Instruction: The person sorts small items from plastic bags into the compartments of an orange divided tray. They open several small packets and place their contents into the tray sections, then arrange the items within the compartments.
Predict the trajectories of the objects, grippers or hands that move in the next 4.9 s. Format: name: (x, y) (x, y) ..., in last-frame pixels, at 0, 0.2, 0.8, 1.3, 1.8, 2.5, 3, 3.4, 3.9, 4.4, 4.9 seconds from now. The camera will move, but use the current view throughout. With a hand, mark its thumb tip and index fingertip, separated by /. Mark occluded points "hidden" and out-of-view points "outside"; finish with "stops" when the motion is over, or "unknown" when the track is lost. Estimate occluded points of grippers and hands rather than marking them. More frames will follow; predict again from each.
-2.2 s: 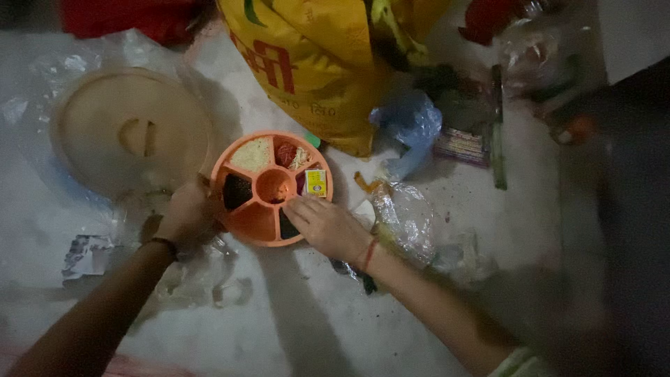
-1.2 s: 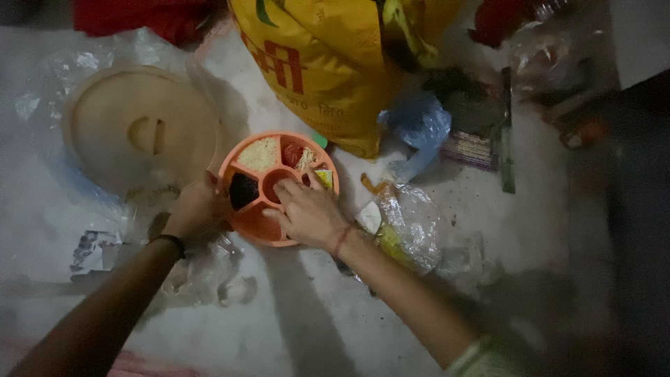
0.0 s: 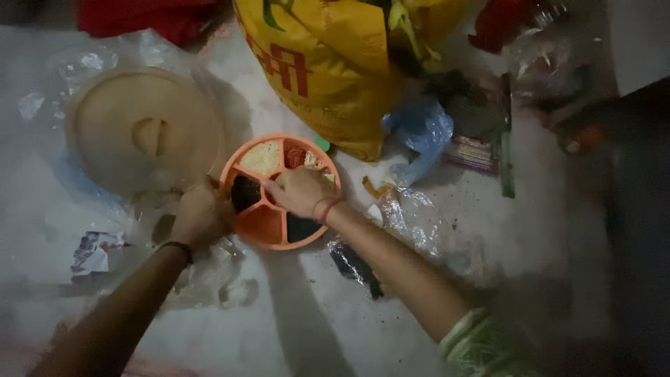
left hand: (228, 201)/(216, 191) (229, 201)/(216, 191) (225, 200)/(219, 187) (228, 191)/(216, 188) (229, 205)/(224, 193) (230, 199)/(218, 188) (225, 190)/(216, 189) (228, 199)/(218, 189) (230, 194)/(219, 188) (227, 194)/(216, 184) (219, 180)/(207, 182)
right hand: (264, 181)/(281, 201) (278, 198)/(297, 207) (259, 210)/(288, 206) (270, 186)/(291, 204) (286, 240)/(286, 198) (265, 221)/(290, 196) (255, 184)/(288, 209) (291, 199)/(292, 194) (263, 199)/(303, 212) (286, 205)/(303, 213) (291, 241)/(287, 198)

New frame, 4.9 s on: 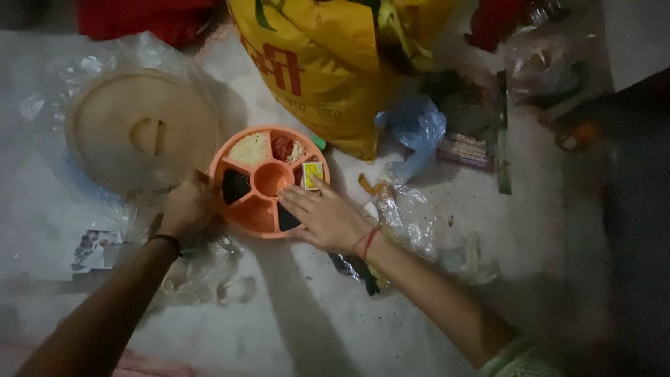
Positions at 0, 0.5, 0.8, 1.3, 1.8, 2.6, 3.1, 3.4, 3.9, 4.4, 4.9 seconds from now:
small clear plastic bag of dark contents: (152, 217) (152, 217) (152, 217) (152, 217) (152, 217) (152, 217) (152, 217) (167, 220) (190, 226) (260, 220) (248, 197)
left hand: (217, 179)/(206, 181) (221, 196)/(213, 185) (222, 191)/(208, 183) (217, 193)/(210, 185) (219, 196)/(204, 183) (224, 206)/(211, 183) (228, 213)/(211, 172) (220, 214)/(205, 171) (172, 208)/(155, 192) (243, 183)/(248, 153) (223, 159)/(221, 143)
right hand: (287, 237)/(283, 196) (288, 240)/(287, 194) (252, 210)/(265, 198) (252, 202)/(289, 201) (282, 196)/(284, 191) (279, 250)/(275, 202) (283, 250)/(287, 219) (285, 244)/(288, 217) (279, 238)/(275, 219) (266, 195)/(282, 164) (252, 196)/(255, 186)

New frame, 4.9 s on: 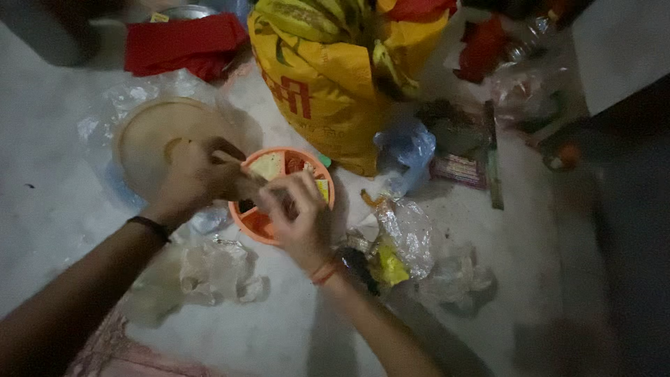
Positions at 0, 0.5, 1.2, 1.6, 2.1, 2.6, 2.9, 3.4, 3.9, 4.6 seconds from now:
small clear plastic bag of dark contents: (262, 197) (265, 193) (262, 175) (256, 172) (248, 179) (249, 211) (312, 212) (324, 186) (328, 186) (318, 187)
left hand: (241, 169)/(239, 157) (280, 203)/(268, 190) (275, 191)/(252, 187) (265, 187)/(252, 187) (254, 189)/(242, 174) (247, 201)/(257, 189) (306, 216)/(316, 208) (291, 206)/(310, 189) (306, 217)/(305, 194) (300, 207)/(301, 203)
right hand: (265, 197)/(268, 189) (265, 178)/(266, 174) (267, 131)/(262, 137) (268, 131)/(260, 128) (232, 106)/(243, 115) (264, 157)/(253, 158) (299, 213)/(288, 192) (339, 177)/(322, 168) (348, 177)/(330, 170) (349, 185)/(343, 175)

